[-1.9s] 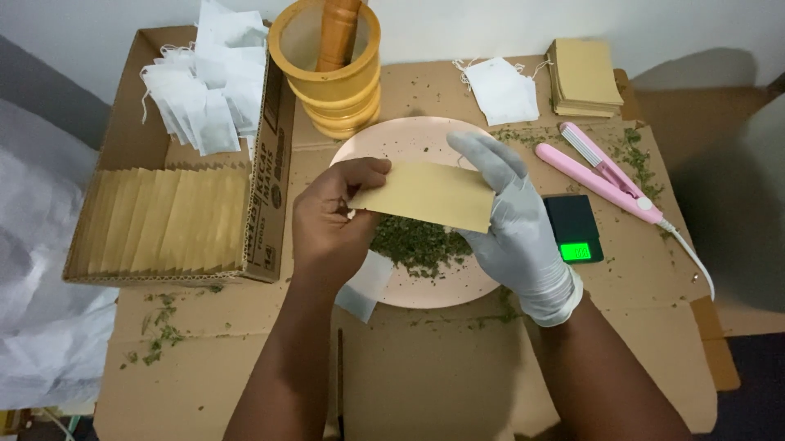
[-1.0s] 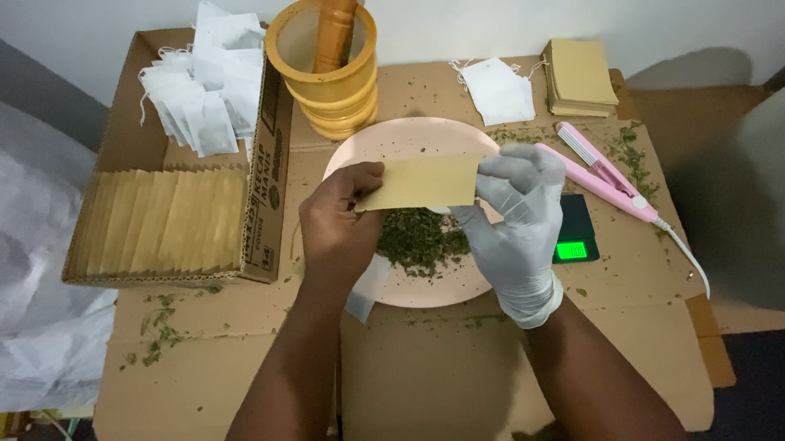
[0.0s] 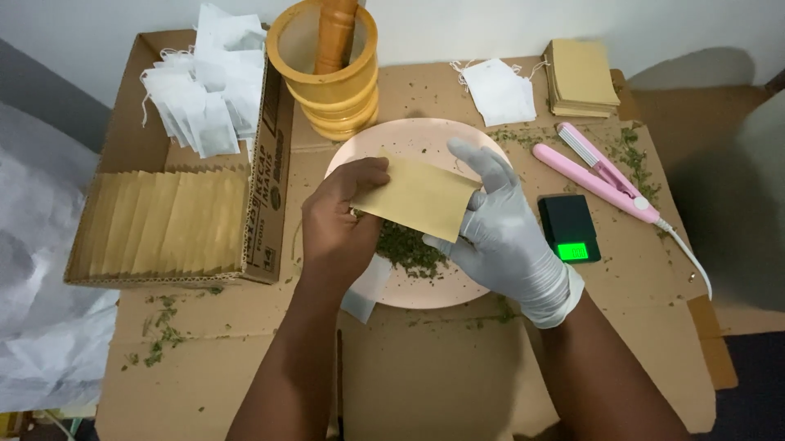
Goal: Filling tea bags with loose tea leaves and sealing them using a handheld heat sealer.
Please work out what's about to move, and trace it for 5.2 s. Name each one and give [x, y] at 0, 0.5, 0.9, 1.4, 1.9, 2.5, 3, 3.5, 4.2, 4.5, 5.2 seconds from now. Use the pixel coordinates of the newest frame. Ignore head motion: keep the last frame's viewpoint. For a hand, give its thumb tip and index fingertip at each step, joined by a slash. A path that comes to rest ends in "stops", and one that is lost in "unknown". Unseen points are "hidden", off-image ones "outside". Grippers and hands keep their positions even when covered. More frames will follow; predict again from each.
brown kraft paper pouch: [418, 196] [420, 197] [411, 192] [409, 199] [424, 224] [414, 234] [377, 219] [343, 222] [333, 220] [345, 215] [395, 224]
filled white tea bag: [364, 288] [364, 288] [364, 288] [364, 288] [364, 288] [364, 288] [364, 288] [364, 288] [287, 304] [348, 250] [406, 212]
left hand: [359, 219]/[386, 179] [376, 206]/[390, 180] [328, 189]/[336, 149] [359, 174]/[361, 147] [393, 260]/[436, 159] [390, 266]/[420, 182] [400, 229]/[392, 215] [363, 240]/[332, 181] [354, 241]/[321, 181] [363, 237]/[331, 177] [412, 253]/[389, 182]
right hand: [426, 225]/[426, 209] [428, 218]/[431, 189] [423, 222]/[417, 183] [417, 234]/[430, 192] [478, 235]/[478, 237] [443, 238]/[425, 247] [426, 234]/[403, 233] [377, 255]/[371, 231] [368, 267]/[360, 243] [427, 229]/[423, 201] [485, 190]/[469, 166]

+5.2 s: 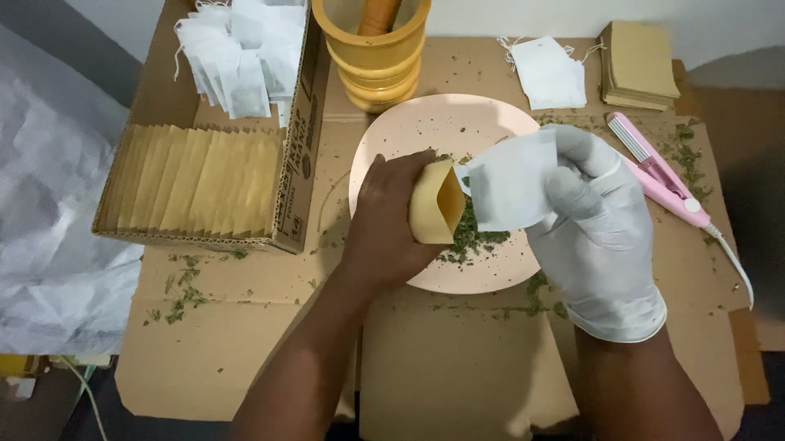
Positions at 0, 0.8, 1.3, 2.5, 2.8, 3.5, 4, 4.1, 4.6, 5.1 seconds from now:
brown kraft paper pouch: [434, 202] [439, 199] [440, 198] [442, 202] [443, 201] [431, 190] [438, 194] [440, 194] [448, 198] [450, 199]
filled white tea bag: [510, 181] [505, 184] [505, 184] [503, 181] [502, 179] [491, 179] [484, 181] [484, 183] [481, 188] [480, 192]
left hand: [448, 234]/[433, 157] [460, 234]/[439, 157] [460, 235]/[437, 154] [459, 237]/[439, 154] [459, 239]/[441, 155] [449, 226]/[423, 143] [455, 228]/[426, 147] [454, 226]/[426, 149] [448, 231]/[430, 149] [444, 219]/[429, 151]
right hand: [553, 171]/[532, 145] [549, 171]/[529, 139] [557, 173]/[529, 141] [542, 168]/[527, 138] [547, 167]/[529, 135] [533, 171]/[526, 136] [513, 180]/[518, 144] [507, 180]/[513, 145] [489, 189]/[501, 151] [493, 188]/[499, 151]

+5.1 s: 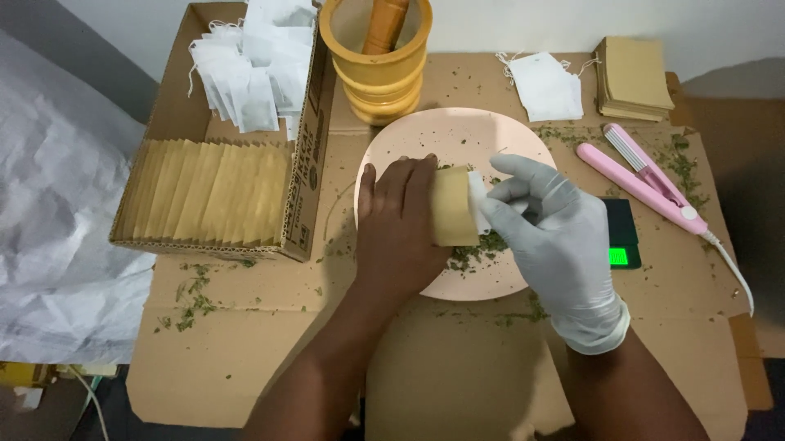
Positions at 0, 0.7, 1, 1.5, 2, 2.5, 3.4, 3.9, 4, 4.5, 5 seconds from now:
brown kraft paper pouch: [450, 208] [460, 217] [465, 220] [443, 233] [453, 245] [468, 265] [456, 184] [450, 178] [448, 184] [439, 183] [438, 183]
left hand: [445, 227]/[430, 162] [450, 242]/[447, 169] [463, 233]/[453, 171] [453, 253]/[462, 182] [458, 279]/[491, 200] [457, 268]/[495, 245] [432, 190]/[442, 165] [419, 185]/[432, 168] [421, 188]/[432, 169] [405, 181]/[423, 163] [417, 183]/[427, 166]
right hand: [491, 198]/[496, 162] [490, 215]/[486, 160] [494, 225]/[476, 170] [481, 225]/[475, 209] [473, 242]/[472, 247] [487, 276]/[484, 254] [486, 182]/[502, 146] [477, 180]/[478, 175] [478, 182]/[481, 184] [464, 193]/[466, 187] [465, 197]/[468, 184]

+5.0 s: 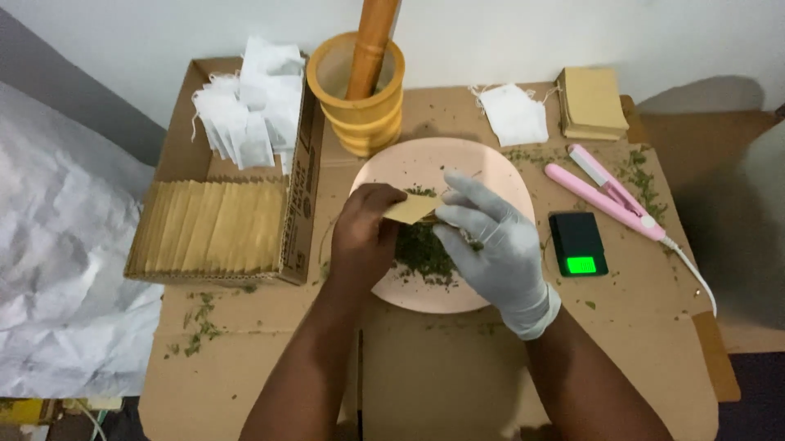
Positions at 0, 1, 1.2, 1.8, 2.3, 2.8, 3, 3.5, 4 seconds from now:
brown kraft paper pouch: [413, 208] [413, 211] [413, 211] [415, 216] [420, 219] [399, 218] [390, 223] stops
left hand: [397, 208]/[404, 194] [397, 209]/[404, 196] [399, 211]/[405, 199] [395, 216]/[406, 201] [390, 217]/[406, 197] [364, 192]/[376, 164] [363, 194]/[374, 178] stops
right hand: [436, 220]/[436, 209] [436, 217]/[436, 208] [431, 222]/[434, 209] [424, 231]/[430, 225] [431, 235]/[436, 227] [411, 226]/[406, 213] [406, 235]/[397, 220] [407, 243]/[406, 225] [409, 253]/[415, 243]

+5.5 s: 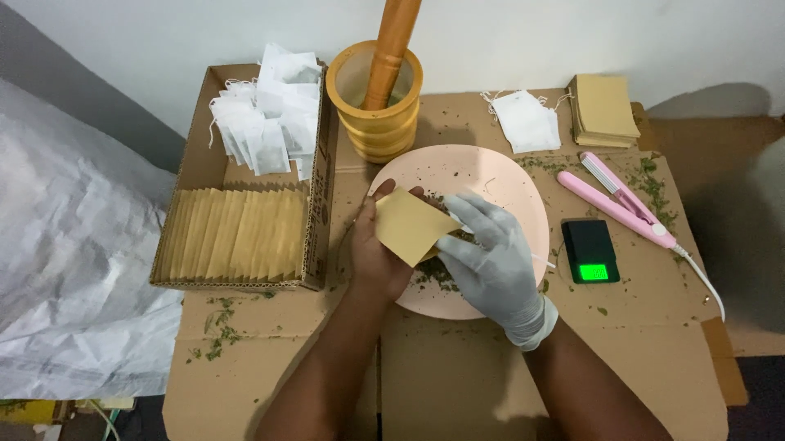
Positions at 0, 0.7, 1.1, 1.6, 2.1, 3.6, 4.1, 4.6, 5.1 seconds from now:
brown kraft paper pouch: [411, 225] [420, 214] [466, 217] [458, 242] [452, 238] [441, 231] [438, 232] [439, 234] [442, 239]
pink handheld heat sealer: [619, 206] [619, 206] [619, 206] [619, 206] [619, 206] [607, 195] [642, 174] [537, 184] [486, 216]
left hand: [369, 201]/[393, 181] [381, 195]/[384, 173] [442, 237]/[435, 200] [448, 243]/[447, 223] [440, 225]/[444, 221] [427, 211]/[434, 218] [417, 216]/[423, 218] [423, 214]/[415, 233] [428, 218]/[430, 221]
right hand: [437, 245]/[436, 239] [446, 239]/[478, 178] [509, 205]/[548, 162] [478, 230]/[493, 180] [481, 221]/[501, 175] [605, 222]/[620, 184] [642, 208]/[674, 160] [538, 217]/[542, 151] [482, 236]/[489, 190]

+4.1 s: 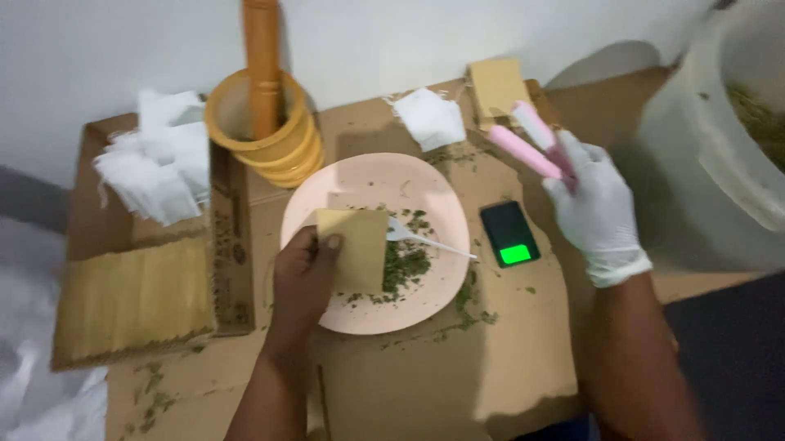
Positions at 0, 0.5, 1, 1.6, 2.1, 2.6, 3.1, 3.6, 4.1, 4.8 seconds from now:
brown kraft paper pouch: [353, 250] [353, 253] [360, 256] stops
pink handheld heat sealer: [540, 152] [421, 189] [389, 226] stops
left hand: [328, 240]/[337, 239] [332, 236]/[329, 257] [340, 239]/[346, 240] [341, 241]/[349, 234] [343, 240]/[352, 232] [344, 242]/[351, 234] [345, 242]/[351, 232] [349, 246]/[355, 236] [356, 243]/[356, 230] [356, 240]/[359, 234]
right hand: [548, 185]/[563, 135] [432, 220]/[428, 153] [395, 246]/[393, 199] [391, 245]/[395, 207] [394, 244]/[395, 209] [395, 243]/[397, 210] [395, 241]/[398, 209] stops

